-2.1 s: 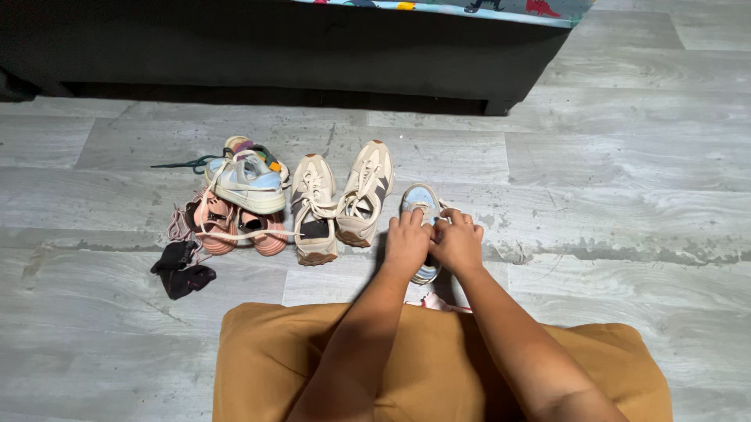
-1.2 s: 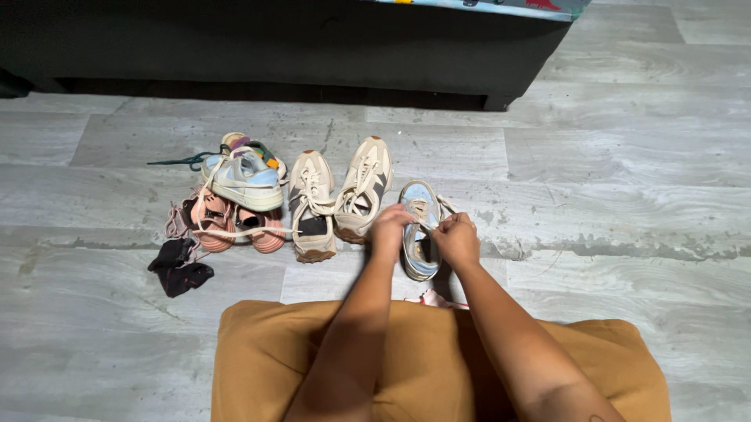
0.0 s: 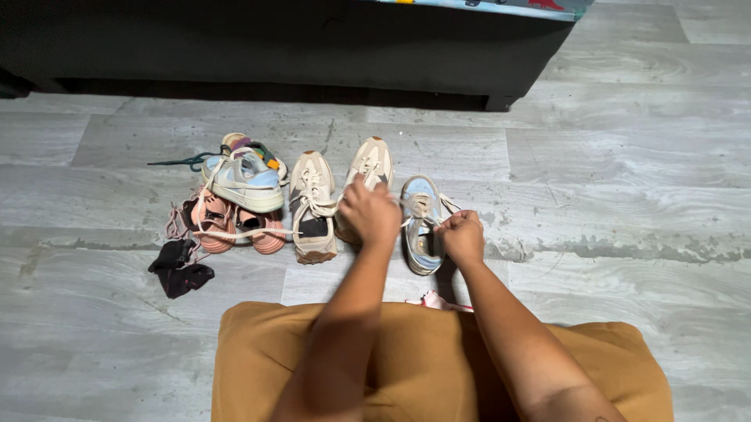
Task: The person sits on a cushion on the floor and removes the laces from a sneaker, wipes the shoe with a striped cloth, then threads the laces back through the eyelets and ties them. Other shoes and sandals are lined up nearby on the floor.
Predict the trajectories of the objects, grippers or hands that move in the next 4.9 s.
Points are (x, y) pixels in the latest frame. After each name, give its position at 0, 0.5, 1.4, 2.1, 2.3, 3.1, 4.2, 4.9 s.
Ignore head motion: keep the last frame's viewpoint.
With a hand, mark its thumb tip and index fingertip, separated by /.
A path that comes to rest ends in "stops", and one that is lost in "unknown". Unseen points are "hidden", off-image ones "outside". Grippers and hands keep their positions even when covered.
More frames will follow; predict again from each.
white shoelace: (418, 215) (439, 205) (423, 216) (433, 213) (426, 209) (434, 215) (433, 215) (417, 206)
left hand: (387, 199)/(387, 190) (431, 226)/(425, 218) (417, 219)/(418, 215) (414, 213)/(417, 212) (419, 214)/(414, 205) (421, 217)/(414, 212) (404, 218)/(402, 218) (407, 219)/(405, 214)
right hand: (436, 229)/(444, 231) (435, 227)/(441, 232) (425, 223)/(423, 217) (441, 213)/(439, 211) (421, 214)/(423, 205) (441, 209)/(430, 210) (458, 210)/(443, 210) (418, 220)/(417, 219)

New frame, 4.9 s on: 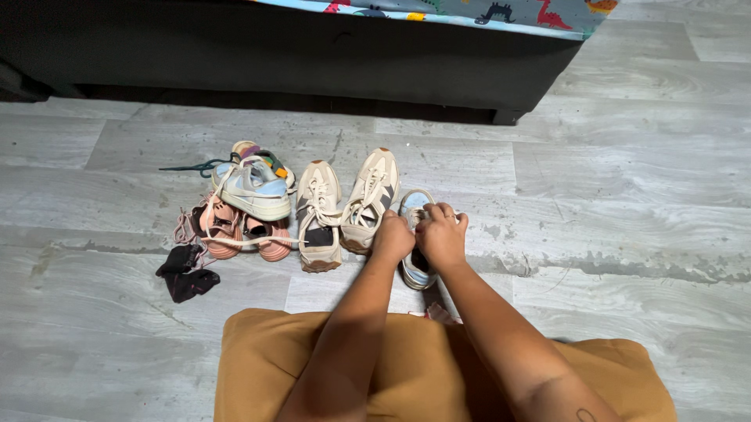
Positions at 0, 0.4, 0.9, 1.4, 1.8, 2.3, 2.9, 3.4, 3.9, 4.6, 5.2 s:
light blue and white sneaker: (417, 239) (418, 243) (421, 243) (421, 242) (422, 241) (421, 241) (423, 240) (424, 235) (433, 235) (424, 236) (444, 237)
white shoelace: (419, 218) (429, 220) (425, 221) (422, 223) (442, 225) (435, 226) (418, 222) (425, 217) (416, 215) (430, 207) (429, 220)
left hand: (409, 231)/(407, 226) (406, 232)/(404, 226) (414, 234)/(410, 233) (415, 236)/(409, 231) (415, 234)/(424, 221) (414, 233)/(419, 225) (404, 214)/(399, 221) (428, 231)/(426, 229) (379, 208)/(382, 207) (426, 223)/(423, 219) (371, 206)/(368, 198)
right hand: (420, 233)/(419, 231) (437, 233)/(438, 228) (432, 234)/(430, 225) (424, 239)/(426, 231) (451, 238)/(464, 225) (433, 238)/(441, 239) (432, 238)/(441, 240) (430, 232)/(438, 236) (448, 234)/(454, 236) (430, 229)/(437, 231) (456, 236)/(464, 241)

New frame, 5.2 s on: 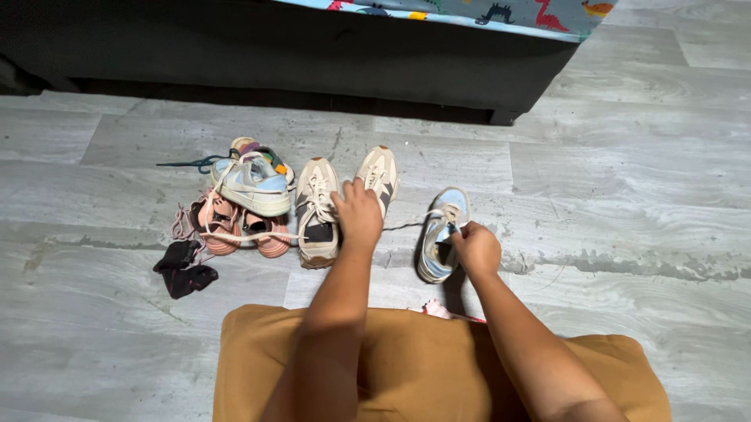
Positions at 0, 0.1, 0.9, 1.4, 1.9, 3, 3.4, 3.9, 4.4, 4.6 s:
light blue and white sneaker: (442, 234) (442, 234) (423, 241) (429, 247) (428, 246) (419, 239) (419, 234) (424, 233) stops
left hand: (371, 203)/(368, 195) (381, 207)/(383, 189) (417, 237)/(413, 233) (423, 237)/(425, 236) (422, 241)/(423, 235) (424, 226)/(421, 223) (423, 225)/(420, 217) (420, 214)/(410, 200) (421, 227)/(412, 217) (421, 229)/(413, 224)
right hand: (455, 234)/(462, 239) (453, 233)/(460, 237) (423, 232)/(422, 226) (433, 220)/(429, 226) (428, 261)/(440, 250) (429, 236)/(436, 238) (430, 234)/(436, 231) (439, 230)/(444, 228) stops

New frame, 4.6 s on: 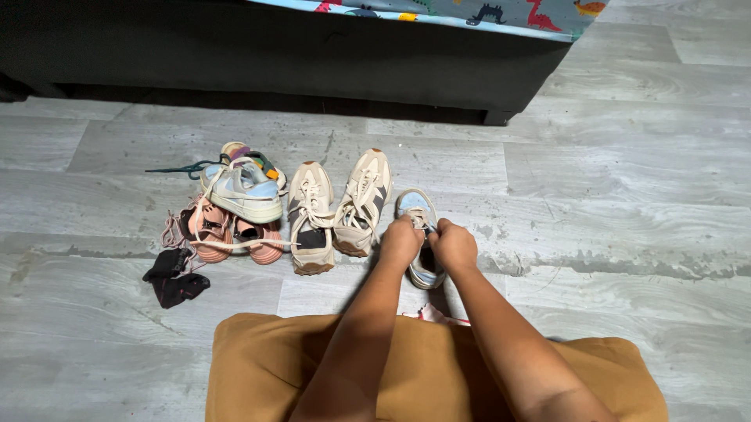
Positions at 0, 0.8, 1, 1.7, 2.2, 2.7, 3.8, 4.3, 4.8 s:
left hand: (418, 231)/(409, 226) (401, 225)/(395, 221) (429, 227)/(428, 220) (388, 200)/(388, 199) (372, 198)/(370, 196) (413, 226)/(414, 227) (422, 240)/(415, 235) (414, 236)/(407, 231) (408, 233)/(406, 230)
right hand: (433, 235)/(438, 236) (437, 236)/(444, 238) (435, 235)/(441, 239) (433, 238)/(440, 239) (431, 239)/(437, 239) (432, 239)/(438, 240) (423, 239)/(420, 224) (417, 236)/(420, 227) (450, 228)/(450, 224)

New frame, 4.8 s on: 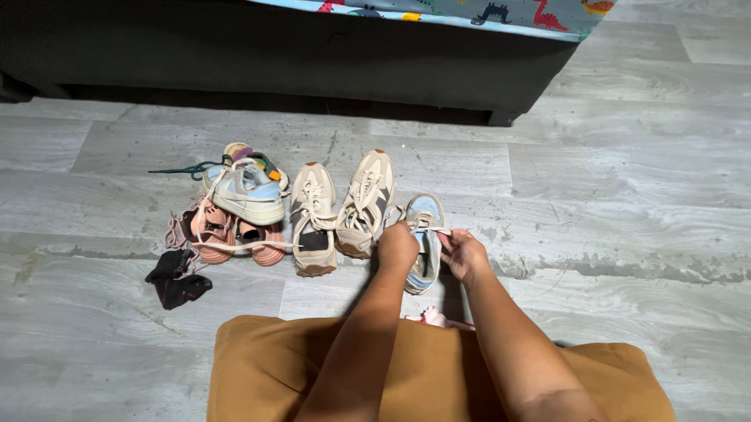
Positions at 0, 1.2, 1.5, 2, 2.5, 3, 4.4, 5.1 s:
white shoelace: (429, 229) (443, 231) (419, 223) (419, 221) (439, 236) (419, 221) (419, 220) (413, 219)
right hand: (453, 230)/(452, 225) (483, 221)/(485, 222) (426, 235)/(428, 228) (438, 224)/(435, 225) (471, 223)/(483, 223) (422, 234)/(423, 232) (428, 222)/(430, 213) (422, 231)/(420, 226)

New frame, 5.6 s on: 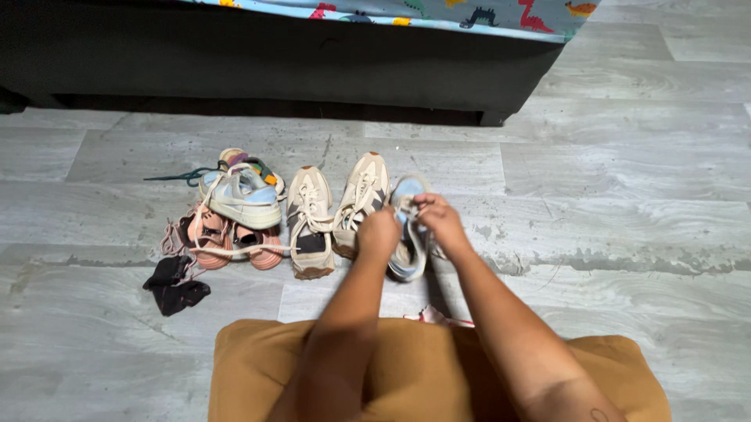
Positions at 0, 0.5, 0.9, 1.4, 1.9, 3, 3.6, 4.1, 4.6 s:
white shoelace: (410, 210) (411, 204) (404, 210) (406, 208) (416, 210) (411, 205) (432, 213) (404, 207) (407, 209)
left hand: (394, 218)/(393, 213) (403, 209)/(399, 207) (400, 222)/(395, 217) (406, 226)/(400, 221) (402, 220)/(395, 216) (412, 221)/(407, 220) (385, 221)/(381, 219) (398, 220)/(393, 217) (397, 221)/(392, 219)
right hand: (422, 217)/(416, 217) (416, 214)/(416, 196) (413, 201)/(414, 207) (412, 219)/(416, 214) (432, 216)/(427, 219) (424, 217)/(427, 218) (508, 208)/(506, 219) (414, 215)/(415, 206) (420, 220)/(421, 222)

